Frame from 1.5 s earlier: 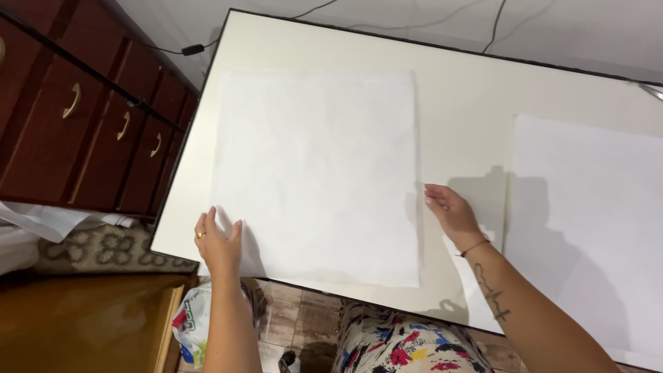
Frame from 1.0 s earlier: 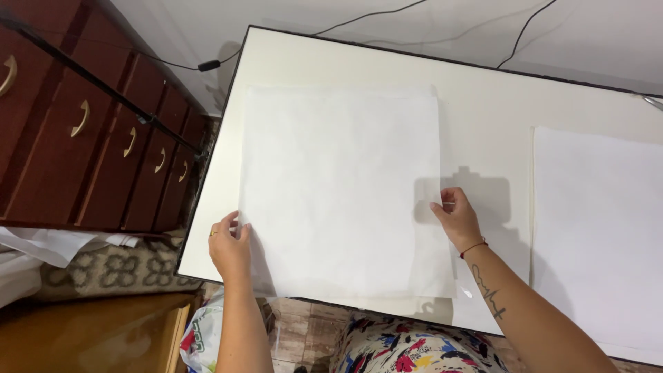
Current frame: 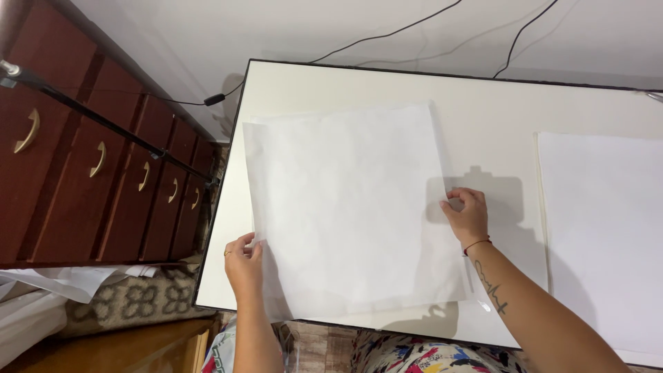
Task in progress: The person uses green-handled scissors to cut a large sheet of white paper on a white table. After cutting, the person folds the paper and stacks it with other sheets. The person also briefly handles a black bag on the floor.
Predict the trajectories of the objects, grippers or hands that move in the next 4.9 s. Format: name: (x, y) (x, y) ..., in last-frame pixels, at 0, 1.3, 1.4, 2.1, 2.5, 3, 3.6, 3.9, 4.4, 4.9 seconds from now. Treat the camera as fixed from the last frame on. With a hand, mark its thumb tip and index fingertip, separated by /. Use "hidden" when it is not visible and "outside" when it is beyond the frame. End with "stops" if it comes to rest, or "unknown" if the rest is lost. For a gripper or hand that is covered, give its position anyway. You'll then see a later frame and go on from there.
large white paper sheet: (350, 207) (357, 206) (364, 210) (374, 215) (376, 215) (379, 212) stops
left hand: (260, 247)/(255, 239) (259, 235)/(252, 234) (265, 236)/(257, 230) (284, 219)/(273, 235) (283, 230)/(270, 222) (288, 224)/(270, 237) (283, 225)/(279, 233) (281, 222)/(279, 231) (278, 238)/(275, 245) (285, 273)/(278, 261)
right hand: (440, 205)/(448, 199) (454, 202)/(455, 199) (461, 210)/(463, 206) (462, 222)/(463, 224) (468, 219)/(477, 216) (470, 219)/(481, 214) (469, 220)/(481, 213) (471, 220)/(483, 213) (480, 235)/(489, 230) (474, 258)/(480, 243)

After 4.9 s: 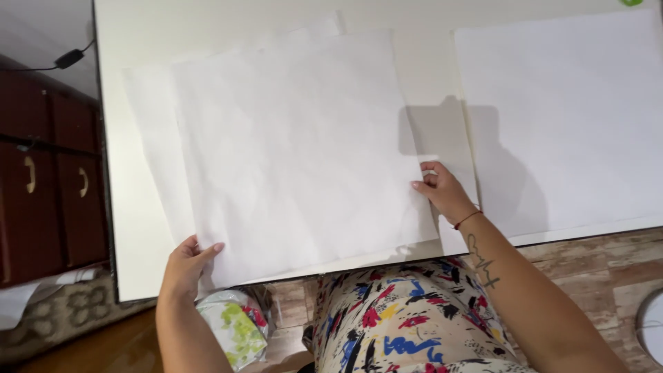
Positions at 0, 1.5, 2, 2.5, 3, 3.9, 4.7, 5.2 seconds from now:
large white paper sheet: (302, 157) (553, 130) (590, 122) (601, 118) (588, 122) (525, 140) stops
large white paper sheet: (257, 155) (257, 155) (257, 155) (257, 155) (257, 155) (266, 153) (269, 152) (268, 143)
left hand: (225, 246)/(216, 236) (428, 168)/(420, 158) (484, 162)/(469, 158) (488, 174)/(451, 148) (478, 198)/(452, 165) (220, 247)/(188, 240) (199, 247)/(189, 247) (194, 237)/(195, 241)
right hand: (414, 185)/(420, 169) (656, 132)/(654, 129) (654, 143)/(648, 148) outside (659, 180)/outside (386, 176)/(387, 156) (385, 168)/(396, 154) (388, 153)/(395, 147)

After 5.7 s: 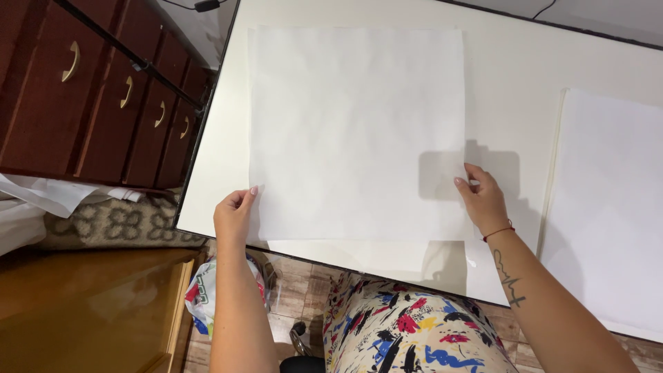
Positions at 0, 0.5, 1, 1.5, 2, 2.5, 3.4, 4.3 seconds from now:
large white paper sheet: (358, 132) (360, 130) (361, 133) (357, 135) (567, 189) outside outside outside
left hand: (256, 191)/(256, 200) (259, 195)/(254, 196) (263, 202)/(251, 194) (266, 177)/(255, 175) (438, 188)/(429, 173) (594, 246)/(566, 220) (533, 232)/(509, 219) (539, 237)/(509, 225)
right hand: (457, 180)/(464, 171) (451, 176)/(460, 172) (451, 179)/(466, 176) (453, 176)/(458, 174) outside outside outside outside

